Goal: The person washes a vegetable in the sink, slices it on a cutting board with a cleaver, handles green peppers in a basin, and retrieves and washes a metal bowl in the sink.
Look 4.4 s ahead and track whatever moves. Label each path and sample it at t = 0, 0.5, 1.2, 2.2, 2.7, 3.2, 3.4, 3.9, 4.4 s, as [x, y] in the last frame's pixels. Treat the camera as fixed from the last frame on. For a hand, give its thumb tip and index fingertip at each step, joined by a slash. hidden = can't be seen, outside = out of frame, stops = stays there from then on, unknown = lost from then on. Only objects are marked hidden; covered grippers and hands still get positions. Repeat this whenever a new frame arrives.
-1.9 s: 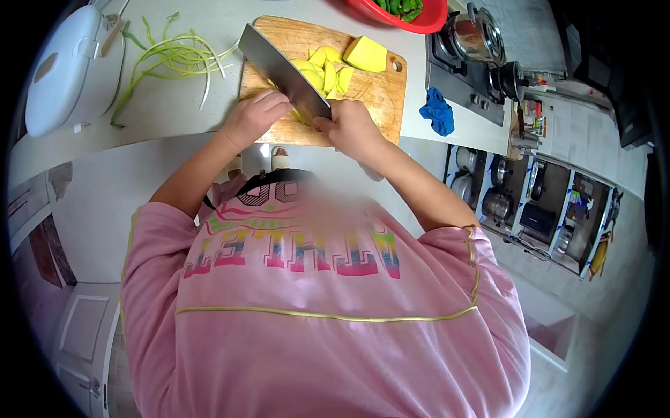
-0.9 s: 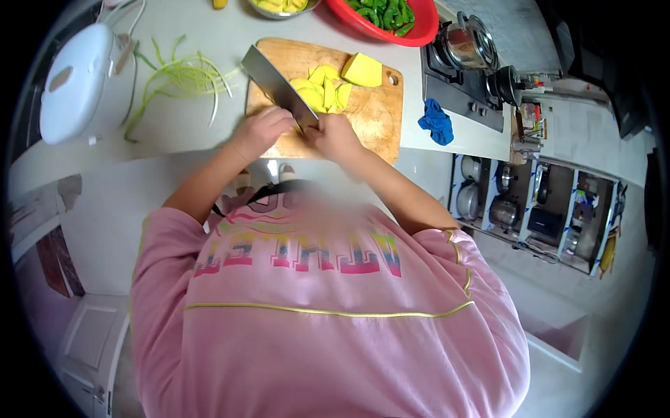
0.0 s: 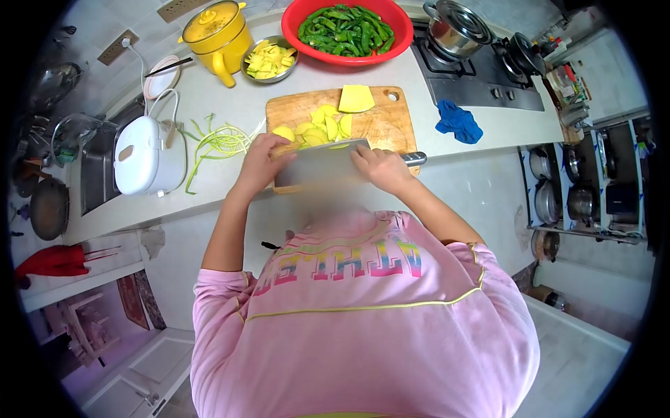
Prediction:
steel cleaver: [327, 164] [371, 122] [381, 117] stops
bunch of yellow vegetable slices: [314, 132] [314, 132] [328, 126] [287, 91] [277, 58] stops
left hand: [287, 154]/[281, 142] [281, 143]/[280, 129] [307, 162]/[336, 120] [290, 99]/[289, 83] [279, 63]/[265, 41] [324, 117]/[319, 102] [326, 125]/[320, 112] [309, 146]/[306, 123] [314, 149]/[315, 137]
right hand: [367, 166]/[359, 153] [393, 157]/[395, 156] [386, 146]/[387, 146] stops

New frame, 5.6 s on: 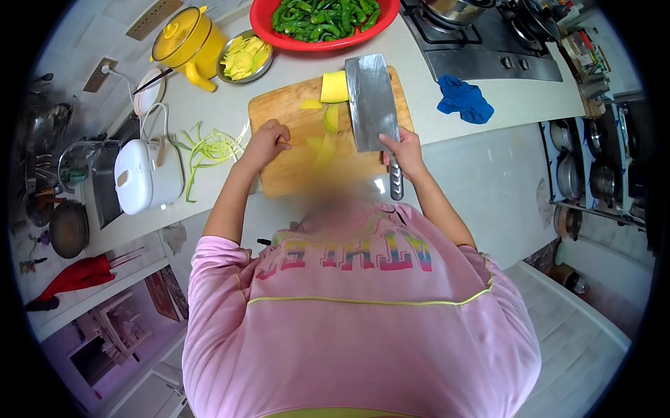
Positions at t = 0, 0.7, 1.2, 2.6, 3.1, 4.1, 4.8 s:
small bunch of yellow vegetable slices: [319, 148] [324, 147] [259, 83] [242, 61] hidden hidden hidden
few yellow vegetable slices: [331, 118] [331, 118] [331, 118] [297, 124] [270, 142] [237, 53] [242, 58]
single yellow vegetable slice: [311, 104] [311, 104] [311, 104] [296, 116] [274, 142] [272, 110] [275, 106]
left hand: [287, 149]/[285, 138] [323, 152]/[318, 136] [268, 82]/[261, 80] [306, 126]/[295, 119] [277, 153]/[269, 149] [240, 53]/[235, 52] [274, 116]/[268, 110]

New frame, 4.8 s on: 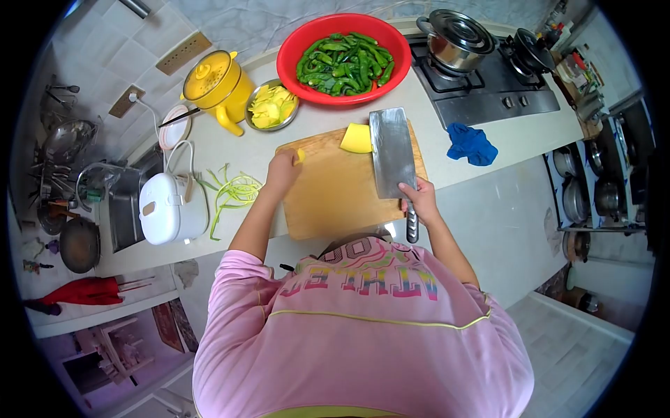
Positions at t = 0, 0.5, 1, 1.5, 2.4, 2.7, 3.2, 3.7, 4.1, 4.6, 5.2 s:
steel cleaver: [393, 154] [395, 155] [392, 154] [348, 194] [362, 156] [357, 157] [400, 158] [422, 163] [432, 168] [407, 168] [358, 165]
yellow-green vegetable chunk: [357, 138] [357, 138] [357, 138] [357, 138] [357, 138] [357, 138] [357, 138] [357, 138] [365, 142] [345, 181] [341, 184]
single yellow vegetable slice: [300, 155] [267, 110] hidden hidden hidden hidden hidden hidden hidden hidden hidden
left hand: [299, 164]/[294, 158] [273, 116]/[263, 108] [279, 114]/[276, 116] [303, 165]/[301, 159] [320, 157]/[326, 158] [333, 155]/[336, 155] [279, 108]/[274, 102] [284, 110]/[280, 109] [364, 154]/[369, 130] [337, 186]/[347, 172] [312, 186]/[303, 174]
right hand: [400, 185]/[400, 186] [400, 184]/[402, 186] [401, 188]/[401, 191] [390, 205]/[380, 192] [377, 192]/[378, 192] [372, 191]/[374, 191] [409, 192]/[409, 192] [427, 198]/[428, 197] [436, 201]/[436, 201] [420, 200]/[419, 201] [391, 188]/[394, 181]

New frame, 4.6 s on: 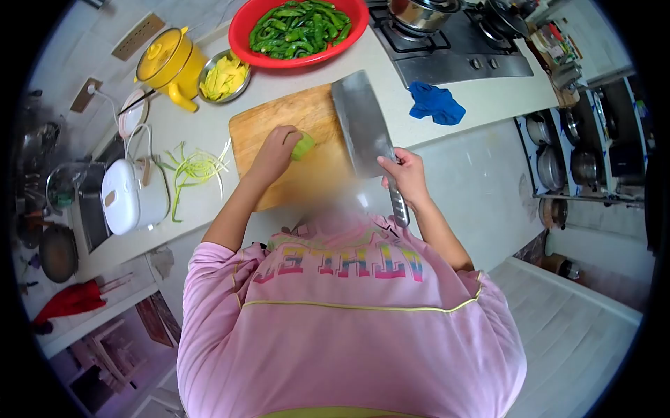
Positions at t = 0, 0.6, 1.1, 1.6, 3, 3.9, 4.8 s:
steel cleaver: [363, 125] [311, 126] [299, 143] [292, 147] [286, 158] [320, 132] [305, 129]
left hand: [291, 151]/[300, 135] [265, 153]/[254, 141] [272, 111]/[269, 101] [272, 121]/[273, 115] [272, 134]/[271, 134] [315, 163]/[300, 136] [299, 154]/[300, 147]
right hand: [379, 158]/[379, 160] [347, 148]/[351, 141] [332, 151]/[335, 143] [330, 160]/[327, 148] [333, 165]/[323, 156] [343, 165]/[343, 155] [336, 156]/[336, 144]

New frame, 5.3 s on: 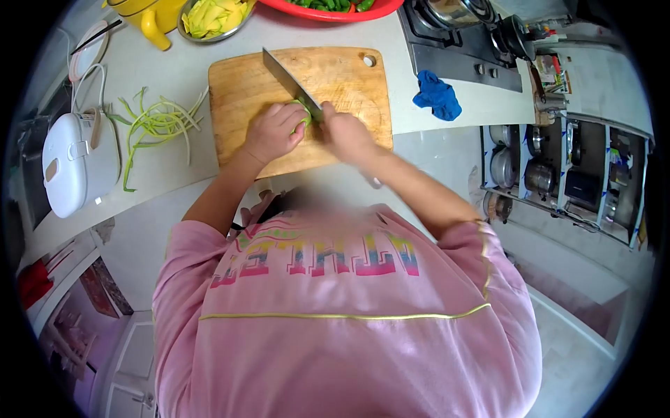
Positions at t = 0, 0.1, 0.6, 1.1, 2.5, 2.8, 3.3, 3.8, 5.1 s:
steel cleaver: [293, 86] [290, 81] [291, 87] [295, 89] [296, 92] [285, 77] [276, 87] [287, 92] [286, 81]
right hand: [329, 130]/[329, 117] [325, 123]/[325, 110] [330, 129]/[332, 119] [336, 129]/[337, 116] [334, 134]/[336, 118] [318, 116]/[323, 103] [318, 128]/[317, 114] [329, 131]/[328, 115] [323, 121]/[326, 107]

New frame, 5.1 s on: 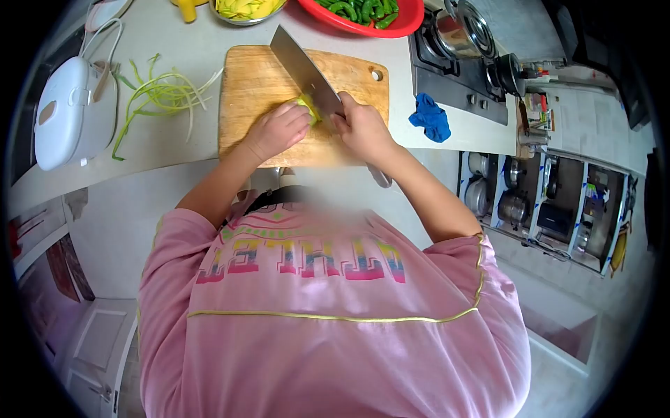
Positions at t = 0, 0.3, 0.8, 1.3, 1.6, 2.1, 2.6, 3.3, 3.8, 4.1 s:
steel cleaver: [308, 76] [301, 85] [297, 74] [309, 95] [288, 77] [309, 91] [286, 79] [284, 76] [298, 89] [283, 74]
right hand: [335, 120]/[340, 108] [339, 133]/[338, 119] [326, 119]/[330, 109] [343, 138]/[345, 124] [315, 123]/[319, 111] [342, 133]/[345, 120] [316, 124]/[320, 111] [313, 124]/[318, 114] [331, 134]/[335, 120] [312, 117]/[318, 109]

